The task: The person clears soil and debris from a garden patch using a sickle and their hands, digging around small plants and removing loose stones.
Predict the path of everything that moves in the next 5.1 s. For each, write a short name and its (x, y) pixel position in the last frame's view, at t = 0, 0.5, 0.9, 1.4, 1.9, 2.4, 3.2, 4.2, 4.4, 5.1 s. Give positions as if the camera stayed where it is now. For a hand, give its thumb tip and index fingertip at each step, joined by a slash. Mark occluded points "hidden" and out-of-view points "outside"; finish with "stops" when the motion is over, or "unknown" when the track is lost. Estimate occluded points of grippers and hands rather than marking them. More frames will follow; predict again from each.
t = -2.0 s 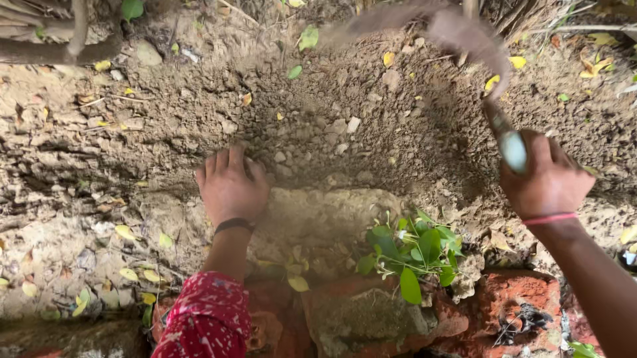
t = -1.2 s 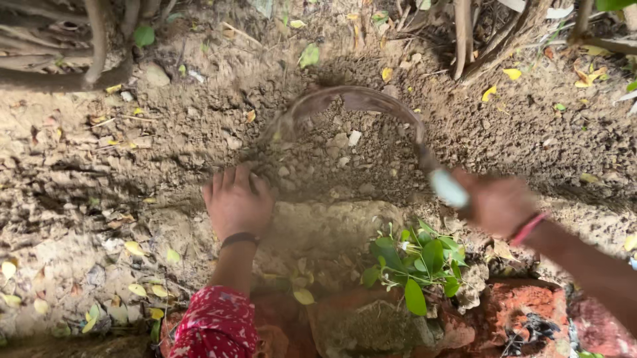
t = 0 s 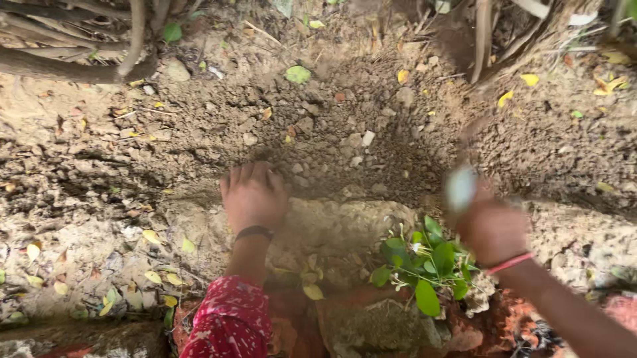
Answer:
curved sickle with light blue handle: (474, 87) (475, 96) (547, 88) (484, 143) (489, 113) (495, 73) (494, 129) (452, 102) (444, 88) (384, 90)
right hand: (465, 202)/(480, 184) (471, 202)/(481, 180) (496, 220)/(515, 199) (508, 266)/(514, 240) (530, 236)/(532, 207) (511, 212)/(526, 189) (499, 247)/(512, 219) (460, 211)/(473, 190) (449, 206)/(458, 168) (413, 197)/(414, 165)

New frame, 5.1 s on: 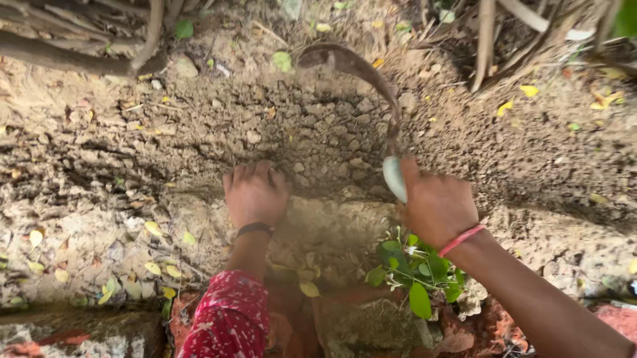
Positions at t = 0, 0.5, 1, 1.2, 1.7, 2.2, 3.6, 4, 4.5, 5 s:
curved sickle with light blue handle: (388, 94) (416, 88) (449, 98) (387, 107) (405, 97) (464, 104) stops
left hand: (274, 172)/(268, 167) (272, 174)/(264, 169) (273, 172)/(267, 167) (270, 172)/(265, 170) (269, 169)/(266, 166) (269, 170)/(262, 163) (378, 184)/(375, 169) (377, 184)/(375, 165) (362, 174)/(374, 153) (359, 210)/(365, 215)
right hand: (414, 200)/(416, 169) (432, 204)/(444, 175) (455, 210)/(466, 186) (415, 205)/(415, 173) (417, 205)/(423, 171) (439, 180)/(466, 149) (387, 199)/(409, 161) stops

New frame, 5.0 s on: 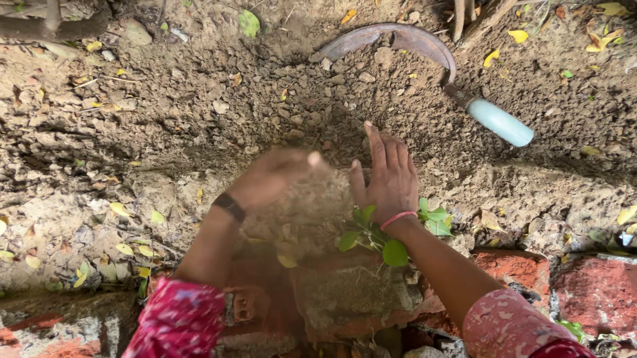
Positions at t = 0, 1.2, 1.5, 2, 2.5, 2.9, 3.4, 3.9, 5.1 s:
left hand: (324, 175)/(333, 180) (276, 113)/(263, 97) (259, 115)/(246, 100) (250, 117)/(247, 102) (243, 122)/(246, 105) (248, 117)/(251, 102) (261, 115)/(220, 106) (262, 145)/(248, 127) (238, 151)/(233, 145)
right hand: (358, 163)/(374, 123) (355, 163)/(364, 128) (356, 162)/(363, 127) (356, 163)/(363, 128) (355, 162)/(359, 132) (355, 162)/(358, 138) (356, 162)/(357, 142) (349, 161)/(365, 122) (299, 161)/(291, 131)

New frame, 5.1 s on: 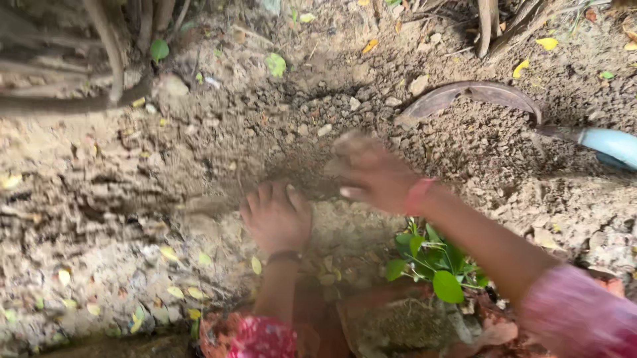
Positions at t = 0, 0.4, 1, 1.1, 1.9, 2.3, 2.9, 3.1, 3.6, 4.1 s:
curved sickle with light blue handle: (527, 104) (527, 104) (527, 104) (527, 104) (527, 104) (527, 104) (527, 104) (527, 104) (527, 104) (519, 179)
right hand: (349, 193)/(337, 164) (341, 134)/(330, 100) (392, 160)/(382, 145) (380, 157)/(373, 138) (373, 162)/(389, 173) (376, 166)/(371, 157) (379, 209)/(375, 203) (422, 139)/(414, 128) (426, 135)/(406, 107) (458, 167)/(457, 162)

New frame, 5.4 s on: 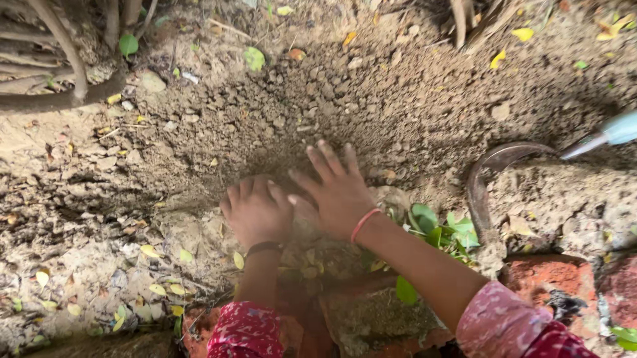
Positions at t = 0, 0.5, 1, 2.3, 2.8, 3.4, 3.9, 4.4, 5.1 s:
left hand: (270, 184)/(265, 182) (319, 179)/(317, 157) (234, 146)/(216, 120) (326, 165)/(314, 149) (328, 168)/(317, 155) (334, 171)/(327, 163) (363, 171)/(363, 154) (252, 178)/(245, 159) (235, 179)/(242, 171)
right hand: (291, 202)/(291, 170) (331, 177)/(343, 138) (343, 172)/(350, 135) (353, 172)/(346, 151) (339, 135)/(356, 112) (361, 168)/(372, 146) (366, 170)/(370, 136) (365, 171)/(366, 141) (363, 171)/(362, 146)

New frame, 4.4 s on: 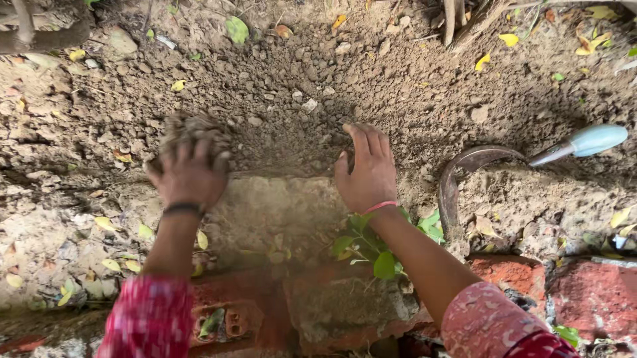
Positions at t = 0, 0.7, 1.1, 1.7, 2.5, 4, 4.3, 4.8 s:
left hand: (226, 153)/(220, 133) (208, 152)/(216, 145) (239, 127)/(250, 125) (235, 143)/(234, 136) (232, 150)/(231, 141) (231, 150)/(233, 144) stops
right hand: (345, 157)/(349, 125) (344, 157)/(345, 130) (343, 157)/(343, 131) (340, 144)/(349, 120) (340, 129)/(332, 118) (297, 136)/(286, 114) (309, 132)/(306, 120) (317, 153)/(331, 131)

